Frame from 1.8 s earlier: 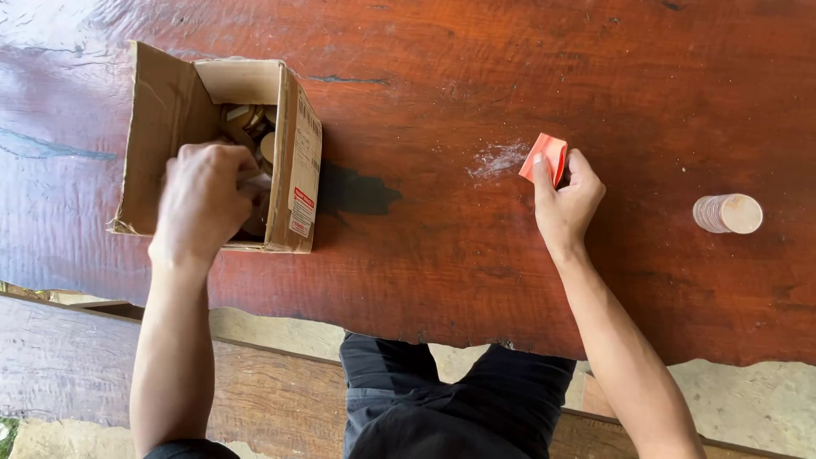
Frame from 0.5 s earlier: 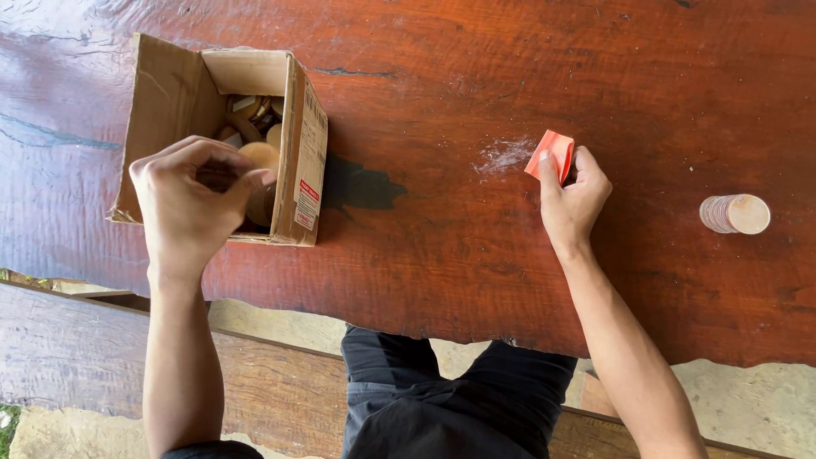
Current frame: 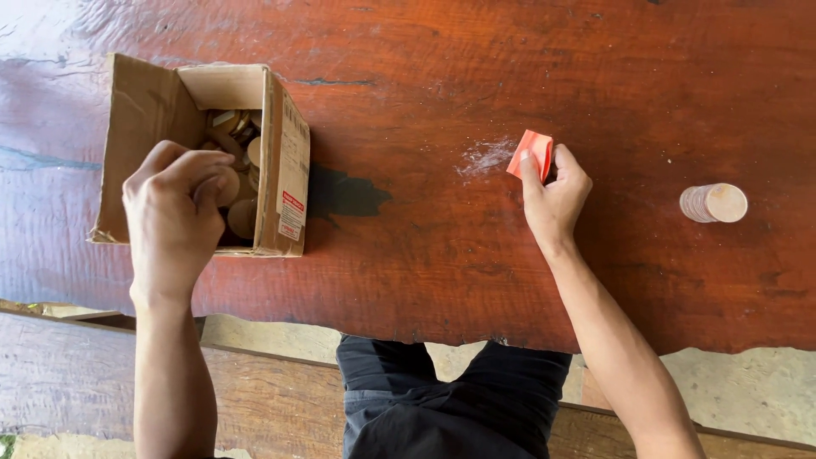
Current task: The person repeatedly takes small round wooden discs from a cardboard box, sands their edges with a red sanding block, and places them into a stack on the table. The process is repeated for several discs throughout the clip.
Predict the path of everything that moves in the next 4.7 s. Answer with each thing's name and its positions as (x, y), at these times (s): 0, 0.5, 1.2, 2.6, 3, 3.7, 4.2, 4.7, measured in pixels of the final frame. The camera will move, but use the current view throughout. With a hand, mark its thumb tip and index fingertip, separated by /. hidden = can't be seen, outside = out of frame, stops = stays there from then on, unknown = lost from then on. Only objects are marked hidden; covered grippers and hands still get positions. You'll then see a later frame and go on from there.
folded red sandpaper: (530, 156) (533, 155) (536, 150) (515, 171) (524, 166) (508, 172) (522, 164) (526, 162)
round wooden disc: (219, 186) (235, 199) (291, 151) (490, 159) stops
left hand: (207, 183)/(232, 161) (229, 186)/(220, 179) (289, 153)/(285, 166) (486, 166)/(480, 165) stops
right hand: (532, 153)/(543, 181) (533, 153)/(544, 181) (533, 149)/(543, 178) (511, 169)/(513, 187) (518, 166)/(517, 185) (503, 168)/(503, 184) (516, 162)/(516, 179) (519, 158)/(523, 182)

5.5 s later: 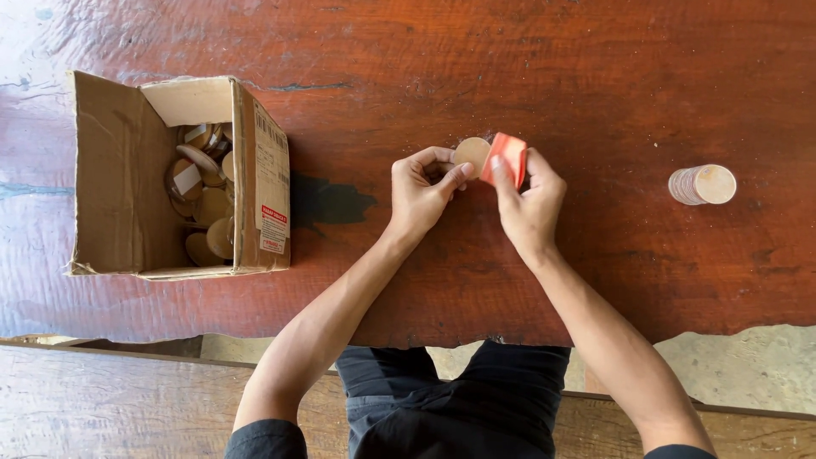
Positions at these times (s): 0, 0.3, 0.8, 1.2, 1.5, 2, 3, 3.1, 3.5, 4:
folded red sandpaper: (505, 159) (485, 175) (497, 165) (492, 166) (491, 168) (490, 168) (511, 155) stops
right hand: (494, 160)/(503, 182) (475, 169)/(483, 191) (487, 166)/(494, 186) (485, 165)/(495, 187) (487, 165)/(497, 188) (478, 166)/(494, 189) (497, 156)/(507, 177) (505, 152)/(512, 176) stops

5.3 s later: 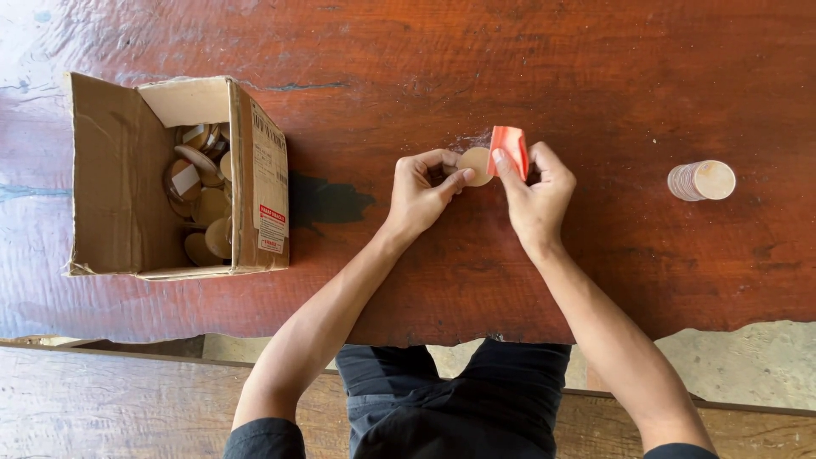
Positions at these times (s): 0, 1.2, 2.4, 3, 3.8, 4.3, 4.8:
folded red sandpaper: (507, 152) (506, 151) (489, 160) (510, 151) (501, 152) stops
right hand: (497, 150)/(513, 175) (492, 154)/(509, 174) (481, 161)/(498, 178) (499, 152)/(515, 169) (490, 154)/(505, 161) (495, 150)/(507, 152) (493, 152)/(503, 152)

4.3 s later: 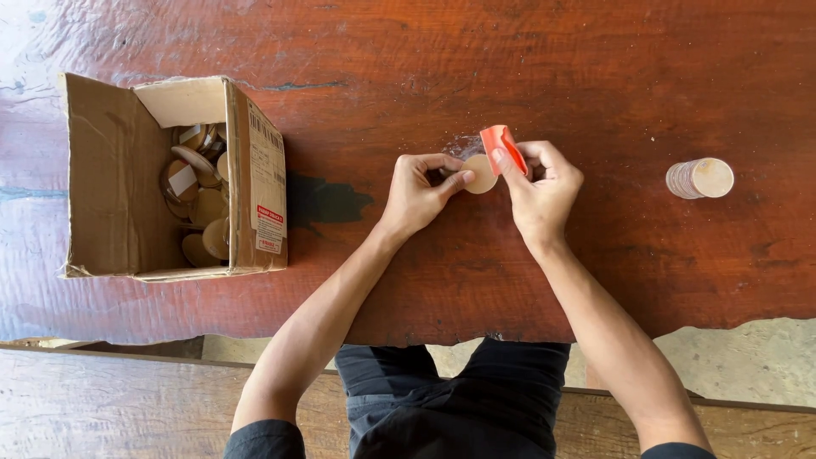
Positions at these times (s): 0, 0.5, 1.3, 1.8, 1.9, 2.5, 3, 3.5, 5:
folded red sandpaper: (502, 149) (499, 150) (496, 153) (486, 161) (479, 168) (492, 158) (479, 173) (474, 176) (518, 124)
round wooden disc: (479, 173) (478, 175) (479, 181) (478, 187) (479, 189) (481, 188) (478, 193) (478, 195) (543, 149)
left hand: (471, 174)/(472, 175) (474, 175)/(471, 175) (472, 179)/(472, 180) (474, 185)/(472, 183) (476, 187)/(473, 185) (474, 189)/(471, 186) (477, 190)/(471, 188) (478, 191)/(472, 188) (523, 152)/(524, 144)
right hand: (493, 149)/(505, 151) (491, 151)/(501, 151) (487, 153)/(499, 154) (481, 161)/(490, 160) (475, 166)/(485, 165) (484, 161)/(492, 159) (472, 169)/(481, 169) (468, 174)/(475, 174) (519, 145)/(524, 145)

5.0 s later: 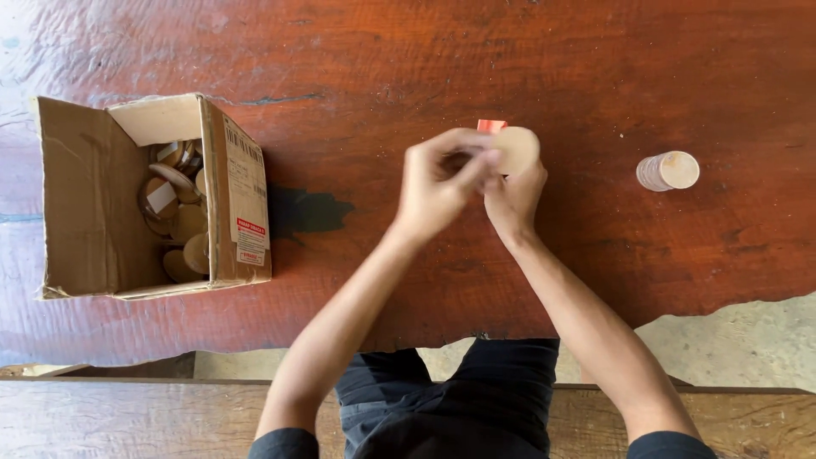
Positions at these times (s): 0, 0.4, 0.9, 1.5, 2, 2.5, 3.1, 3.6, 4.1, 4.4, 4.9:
folded red sandpaper: (491, 128) (487, 146) (484, 151) (485, 151) (482, 150) (480, 153) stops
round wooden disc: (514, 150) (689, 158) (682, 174) stops
round wooden disc: hidden hidden hidden hidden hidden (162, 164) (171, 188) (161, 195) (160, 192) (158, 196) (171, 196)
left hand: (495, 154)/(496, 146) (667, 159)/(670, 163) (665, 164)/(647, 165) (348, 184)/(368, 175) (155, 198)/(155, 179) (151, 200)/(163, 172) (155, 177)/(164, 177) (169, 175)/(142, 170) (133, 191)/(146, 181) (124, 194)/(147, 196) (128, 203)/(154, 199)
right hand: (493, 148)/(498, 147) (485, 145)/(495, 159) (484, 149)/(494, 165) (484, 150)/(494, 160) (481, 153)/(491, 164) (478, 152)/(488, 161) stops

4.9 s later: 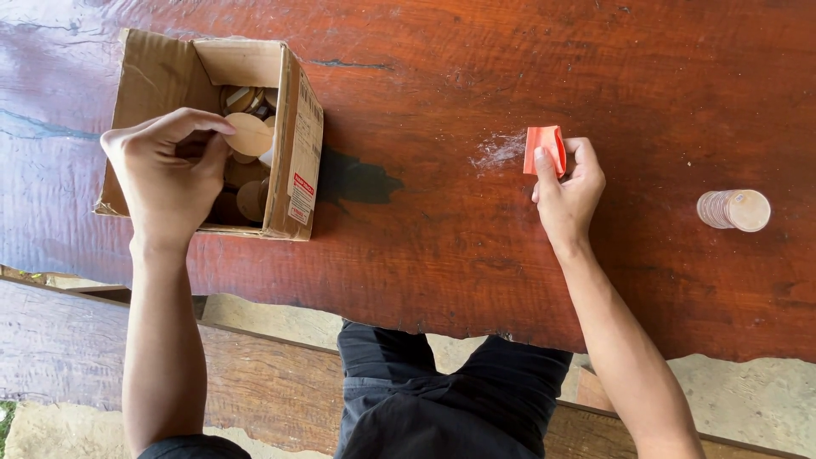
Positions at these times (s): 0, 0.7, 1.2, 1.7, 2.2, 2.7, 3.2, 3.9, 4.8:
folded red sandpaper: (544, 149) (550, 150) (551, 149) (560, 147) (548, 155) (535, 169) (548, 160) (520, 171) (516, 170)
round wooden disc: (247, 134) (204, 102) (418, 135) (502, 155) (503, 149) (514, 158) (510, 150) stops
left hand: (208, 132)/(233, 133) (224, 99)/(201, 87) (418, 124)/(433, 136) (499, 163)/(497, 148) (493, 147)/(494, 148) (506, 163)/(498, 161) (504, 158)/(494, 158) stops
right hand: (542, 149)/(551, 164) (548, 149)/(556, 161) (548, 149)/(555, 162) (557, 145)/(560, 149) (542, 154)/(550, 147) (530, 167)/(531, 172) (542, 161)/(538, 180) (522, 167)/(521, 192) (514, 169)/(513, 189)

